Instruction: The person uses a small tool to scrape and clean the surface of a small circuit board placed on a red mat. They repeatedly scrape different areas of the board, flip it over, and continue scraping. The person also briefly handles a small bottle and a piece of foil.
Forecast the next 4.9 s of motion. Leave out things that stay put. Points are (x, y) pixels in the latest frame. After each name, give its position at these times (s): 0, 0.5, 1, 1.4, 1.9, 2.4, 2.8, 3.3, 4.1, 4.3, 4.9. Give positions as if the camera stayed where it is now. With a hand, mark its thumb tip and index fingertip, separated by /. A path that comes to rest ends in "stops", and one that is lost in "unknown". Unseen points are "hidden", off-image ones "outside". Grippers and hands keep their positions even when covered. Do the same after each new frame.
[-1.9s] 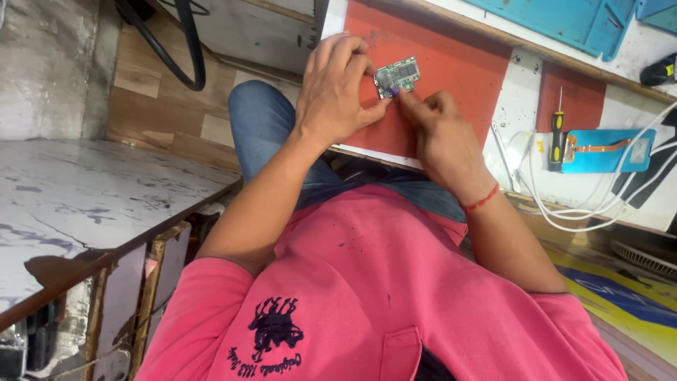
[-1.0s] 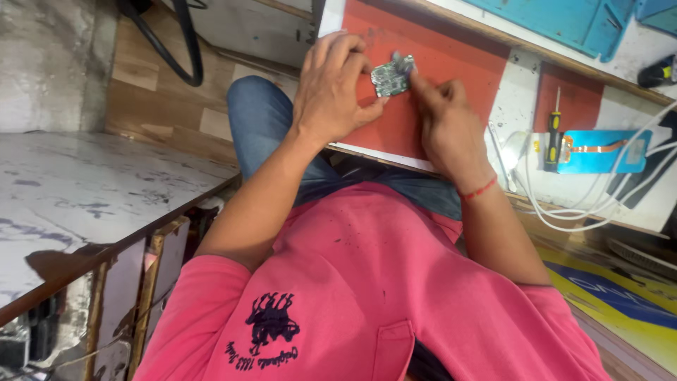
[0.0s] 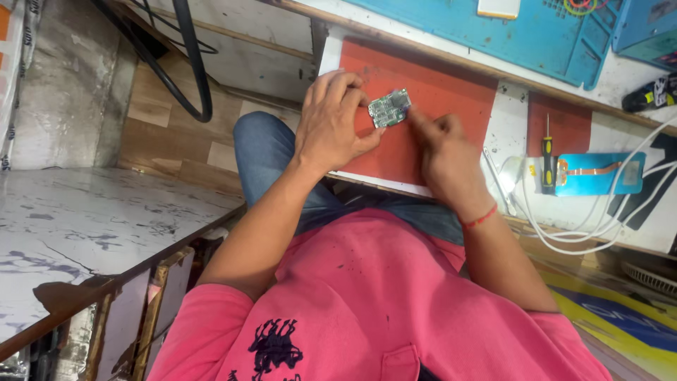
purple and teal toothbrush: (407, 108) (406, 107) (407, 107) (405, 106) (412, 104) (414, 103) (388, 127) (396, 117) (411, 98) (412, 113) (406, 113)
right hand: (427, 142)/(411, 110) (424, 142)/(409, 113) (433, 142)/(411, 110) (426, 142)/(408, 113) (432, 138)/(415, 108) (434, 136)/(418, 107) (410, 145)/(393, 121) (417, 145)/(398, 117) (427, 138)/(412, 112) (430, 143)/(413, 115) (430, 150)/(411, 114)

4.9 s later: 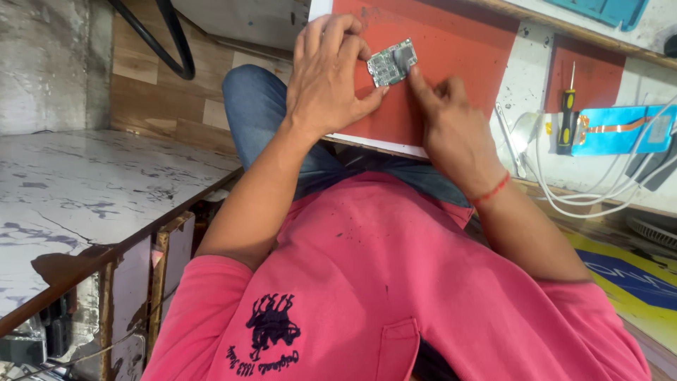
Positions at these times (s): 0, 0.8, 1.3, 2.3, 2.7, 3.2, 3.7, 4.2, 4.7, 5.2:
purple and teal toothbrush: (409, 68) (390, 72) (406, 79) (412, 58) (417, 51) (427, 51) (451, 47) (415, 59) (392, 69) (385, 77)
right hand: (437, 110)/(416, 68) (414, 107)/(394, 72) (422, 114)/(407, 79) (437, 100)/(417, 60) (432, 87)/(420, 54) (438, 84)/(427, 50) (458, 88)/(453, 56) (439, 95)/(418, 59) (421, 106)/(400, 73) (405, 104)/(391, 75)

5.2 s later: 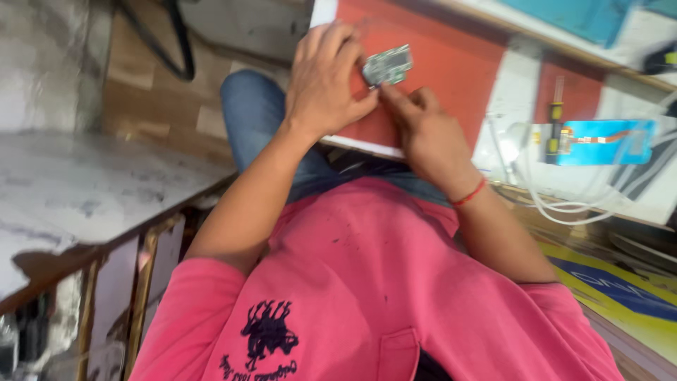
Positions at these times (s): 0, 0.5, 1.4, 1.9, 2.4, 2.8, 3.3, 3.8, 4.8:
small green circuit board: (388, 67) (396, 74) (395, 68) (397, 71) (400, 64) (400, 75) (399, 77) (397, 77) (398, 61)
purple and teal toothbrush: (380, 85) (394, 89) (411, 66) (412, 73) (408, 76) (419, 86) (407, 88) (417, 76) (396, 74)
left hand: (372, 91)/(356, 62) (381, 97)/(370, 60) (381, 94)/(370, 62) (384, 93)/(370, 66) (382, 91)/(373, 55) (384, 99)/(374, 69) (384, 97)/(371, 77) (386, 96)/(377, 64) (385, 83)/(372, 55)
right hand: (399, 111)/(386, 84) (417, 118)/(397, 85) (427, 110)/(409, 75) (434, 118)/(415, 78) (421, 107)/(404, 70) (431, 108)/(419, 75) (423, 118)/(403, 76) (430, 106)/(410, 66) (427, 97)/(409, 64)

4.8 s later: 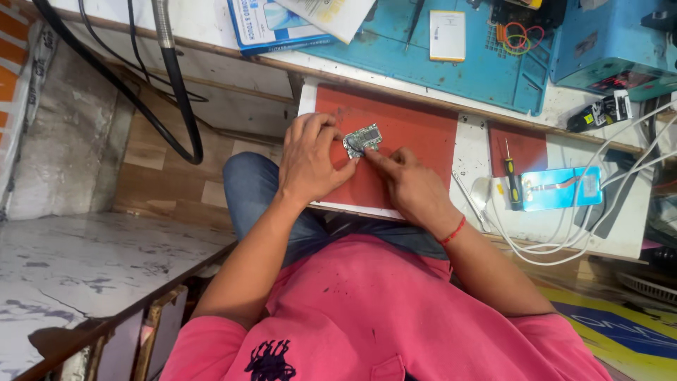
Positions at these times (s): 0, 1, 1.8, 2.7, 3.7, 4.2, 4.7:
purple and teal toothbrush: (364, 150) (372, 132) (366, 141) (363, 151) (371, 161) (379, 140) (373, 142)
right hand: (393, 166)/(374, 141) (386, 162)/(371, 140) (382, 162)/(366, 140) (391, 165)/(371, 142) (398, 176)/(381, 153) (398, 164)/(381, 136) (391, 160)/(379, 142)

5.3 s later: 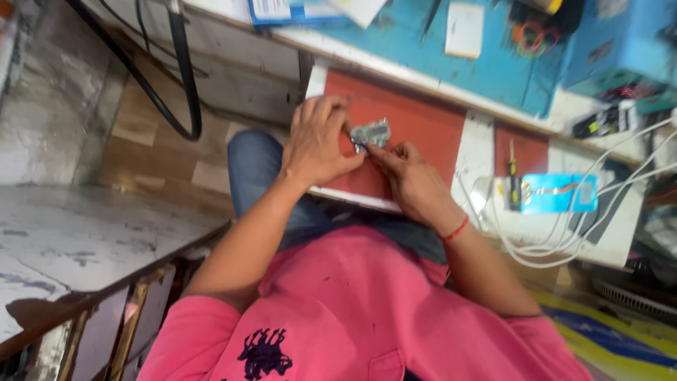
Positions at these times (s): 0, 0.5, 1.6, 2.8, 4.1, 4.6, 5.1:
small green circuit board: (371, 134) (369, 131) (364, 126) (368, 146) (370, 134) (385, 131) (390, 127)
purple and teal toothbrush: (366, 145) (355, 140) (375, 124) (371, 152) (396, 137) (479, 140) (485, 191)
left hand: (360, 150)/(346, 123) (358, 148)/(342, 123) (360, 150)/(342, 126) (358, 164)/(344, 139) (360, 154)/(347, 124) (367, 148)/(356, 125) (373, 145)/(364, 119)
right hand: (399, 160)/(379, 136) (388, 157)/(370, 133) (403, 164)/(385, 133) (389, 167)/(374, 144) (400, 163)/(386, 137) (433, 147)/(436, 128) (577, 151)/(580, 148)

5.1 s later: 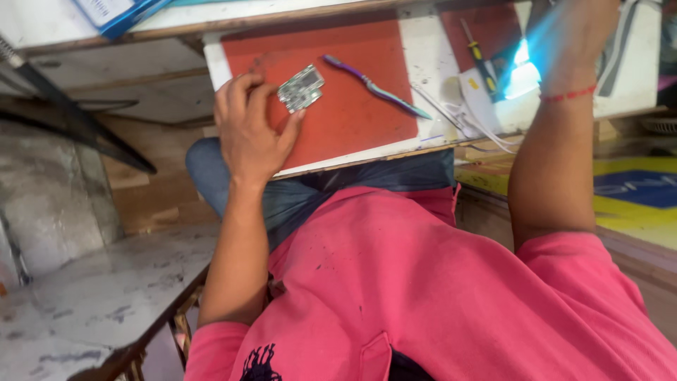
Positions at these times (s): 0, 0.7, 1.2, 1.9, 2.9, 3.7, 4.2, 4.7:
small green circuit board: (300, 89) (344, 61) (344, 61) (344, 61) (344, 61) (340, 80) (283, 116) (277, 121)
purple and teal toothbrush: (372, 86) (372, 86) (372, 86) (372, 86) (372, 86) (372, 86) (354, 119) (289, 152)
black bottle with yellow sticker and black-and-white wrapper: hidden (359, 87) (397, 84) (391, 125) (302, 143) (499, 38) (485, 43) (485, 43)
left hand: (300, 114)/(274, 91) (324, 85)/(305, 53) (285, 125)/(265, 108) (364, 176)/(352, 147) (301, 152)/(305, 143) (350, 92)/(323, 58) (295, 135)/(264, 112) (292, 138)/(260, 115)
right hand: (553, 0)/outside (364, 131)/(360, 116) (400, 93)/(393, 70) (371, 140)/(388, 114) (327, 159)/(322, 149) (514, 62)/(544, 44) (403, 99)/(407, 88) (350, 125)/(335, 110)

